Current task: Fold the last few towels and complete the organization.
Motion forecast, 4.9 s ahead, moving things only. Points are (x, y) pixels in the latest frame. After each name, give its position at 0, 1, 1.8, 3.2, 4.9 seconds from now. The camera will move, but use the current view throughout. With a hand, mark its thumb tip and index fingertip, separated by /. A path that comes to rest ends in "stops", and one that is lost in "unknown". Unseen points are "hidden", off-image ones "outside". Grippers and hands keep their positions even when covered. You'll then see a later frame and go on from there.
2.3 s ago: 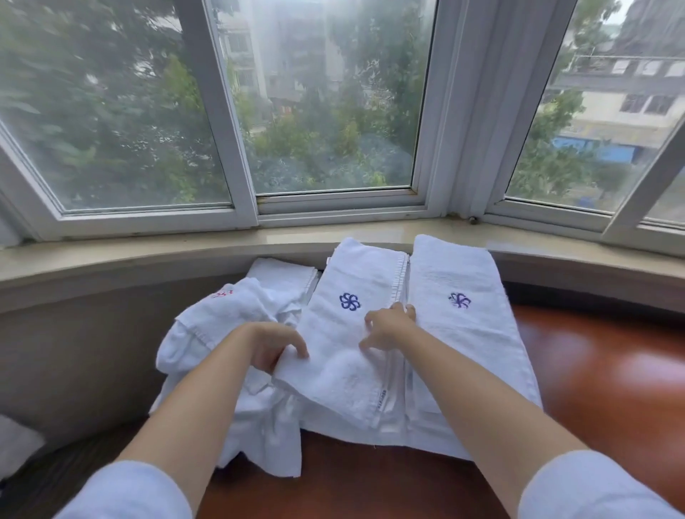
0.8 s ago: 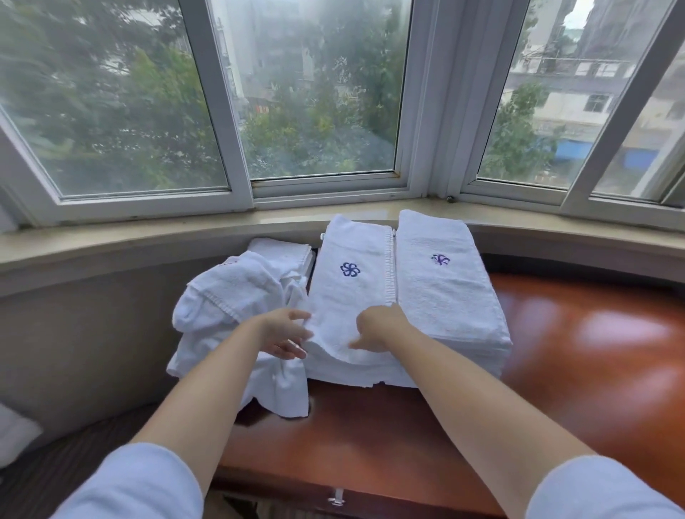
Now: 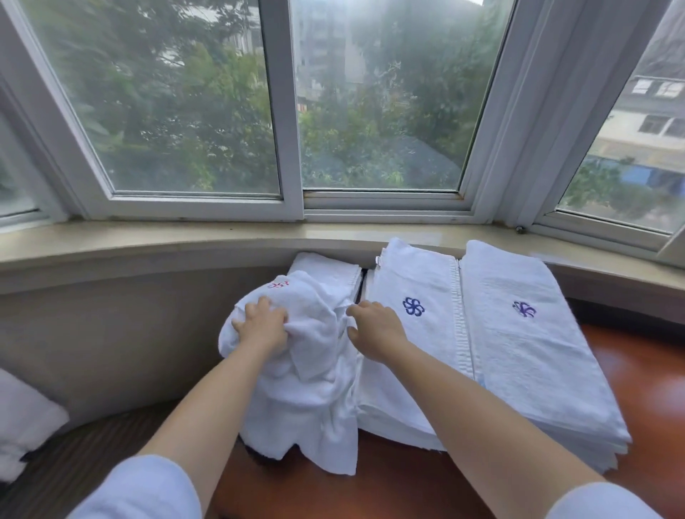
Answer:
white towel with red flower: (291, 321) (270, 312) (315, 273) outside outside
left hand: (283, 330)/(285, 322) (269, 257)/(278, 243) (296, 235)/(296, 231) outside outside
right hand: (350, 322)/(349, 311) (282, 313)/(292, 285) (305, 313)/(348, 241) outside outside

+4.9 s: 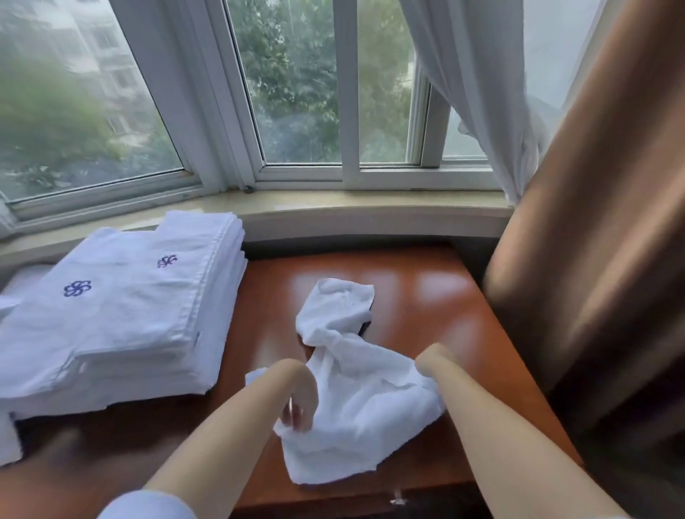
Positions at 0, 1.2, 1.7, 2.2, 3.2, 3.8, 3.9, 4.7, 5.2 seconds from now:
white towel with red flower: (353, 391) (348, 344) (329, 293) (336, 244) (347, 374) (341, 373) (340, 372) (356, 344) (354, 340)
left hand: (301, 430)/(298, 430) (282, 275)/(280, 287) (278, 208)/(280, 204) (251, 243)/(249, 249) (246, 356)/(237, 360) (271, 345)/(263, 334) (270, 339)/(264, 328) (297, 277)/(281, 266) (282, 274)/(283, 267)
right hand: (424, 361)/(434, 357) (400, 301)/(416, 306) (394, 200)/(392, 198) (421, 240)/(425, 239) (395, 333)/(408, 342) (395, 325)/(395, 323) (403, 320)/(400, 315) (439, 288)/(449, 278) (447, 281)/(448, 282)

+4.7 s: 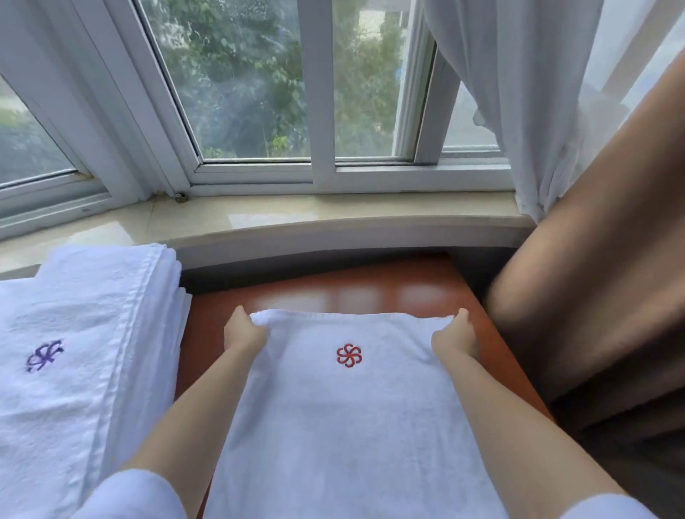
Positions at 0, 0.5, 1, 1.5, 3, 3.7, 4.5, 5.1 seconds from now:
white towel with red flower: (351, 417) (348, 412) (349, 406) (349, 408) (293, 319) (290, 277) (328, 401) (321, 368)
left hand: (263, 327)/(240, 309) (241, 322)/(241, 310) (246, 317)/(252, 318) (261, 328)/(255, 327) (71, 230)/(63, 237) (82, 241)/(78, 238) (186, 387)/(189, 390) (225, 352)/(222, 349)
right hand: (450, 330)/(459, 314) (457, 319)/(457, 318) (453, 313)/(453, 317) (424, 327)/(424, 324) (494, 232)/(484, 226) (478, 228)/(472, 219) (442, 344)/(452, 338) (422, 318)/(416, 308)

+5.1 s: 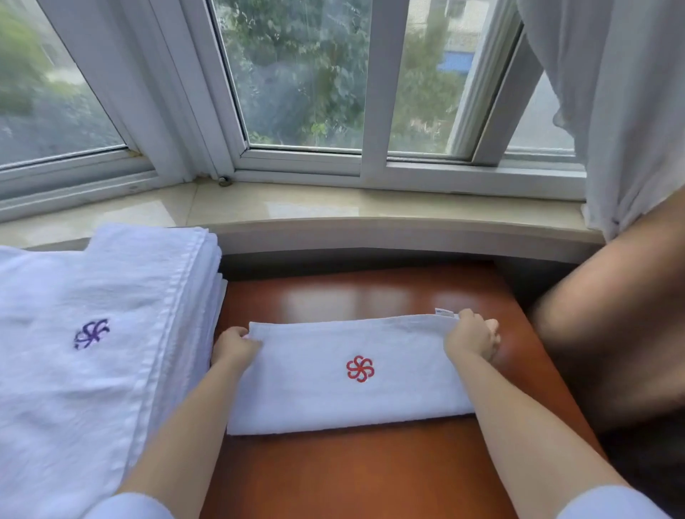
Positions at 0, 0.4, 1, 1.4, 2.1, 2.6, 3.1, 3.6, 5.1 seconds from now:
white towel with red flower: (355, 372) (357, 373) (360, 374) (361, 384) (362, 387) (366, 428) (204, 476) outside outside
left hand: (259, 344)/(256, 340) (257, 349)/(256, 349) (239, 401)/(229, 400) (252, 396)/(229, 398) (261, 372)/(257, 366) (255, 374)/(244, 358) outside outside outside
right hand: (468, 331)/(461, 319) (466, 338)/(472, 325) (485, 387)/(487, 383) (480, 393)/(498, 386) (472, 371)/(476, 361) (479, 366)/(473, 331) (343, 353)/(348, 309) outside (7, 270)/(16, 267)

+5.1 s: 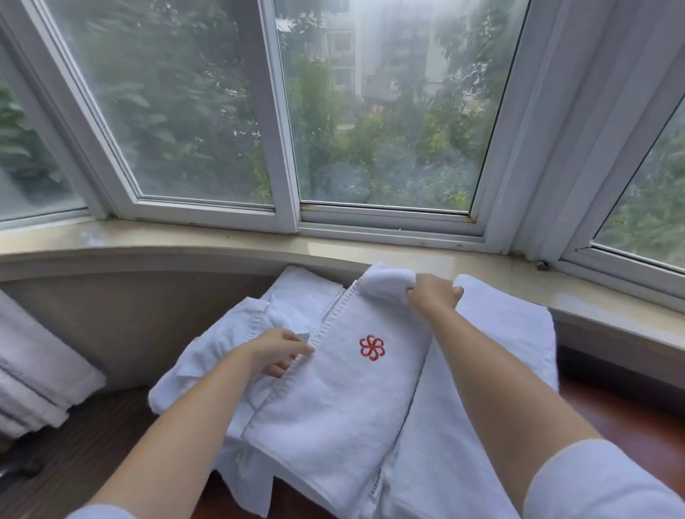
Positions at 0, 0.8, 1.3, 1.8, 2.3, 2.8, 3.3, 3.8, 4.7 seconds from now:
white towel with red flower: (348, 385) (352, 379) (359, 368) stops
white towel with dark emblem: (209, 358) (209, 358) (209, 358) (258, 363) (244, 337) (268, 333) (262, 287) (464, 370) outside
left hand: (314, 351)/(308, 351) (316, 374)/(307, 368) (281, 365)/(269, 377) (226, 346)/(220, 342) (215, 272)/(220, 277) (223, 305)/(222, 312) (231, 224)/(236, 230) (436, 340)/(454, 317) outside
right hand: (418, 290)/(414, 288) (411, 331)/(407, 323) (357, 340)/(354, 337) (280, 335)/(287, 317) (245, 306)/(249, 308) (296, 282)/(308, 261) (241, 265)/(315, 234) (514, 321)/(589, 289) outside

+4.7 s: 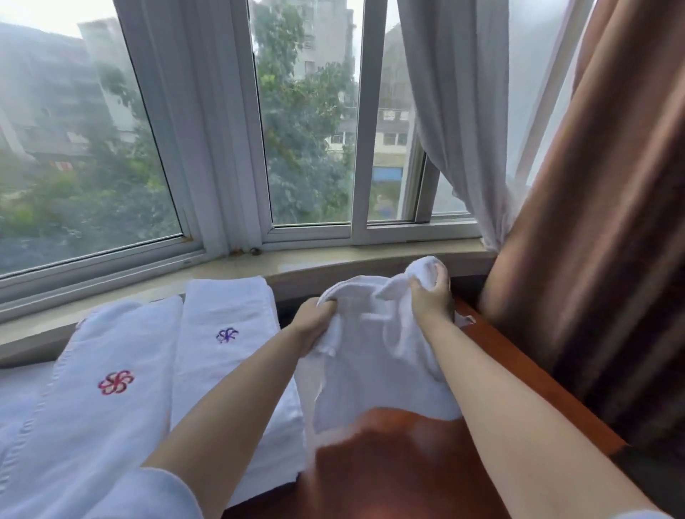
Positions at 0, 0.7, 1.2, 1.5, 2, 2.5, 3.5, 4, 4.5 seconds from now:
white towel with dark emblem: (377, 348) (397, 342) (393, 387) (407, 410) (414, 398) (378, 374) (411, 367) (442, 313) (487, 297)
left hand: (331, 307)/(344, 313) (349, 395)/(355, 398) (336, 453)/(308, 421) unknown
right hand: (413, 277)/(433, 263) (407, 316)/(408, 302) (419, 462)/(409, 429) (454, 474)/(466, 481) (411, 357)/(420, 372) (425, 391)/(433, 379) (477, 384)/(473, 379) (457, 264)/(461, 263) (522, 222)/(517, 215)

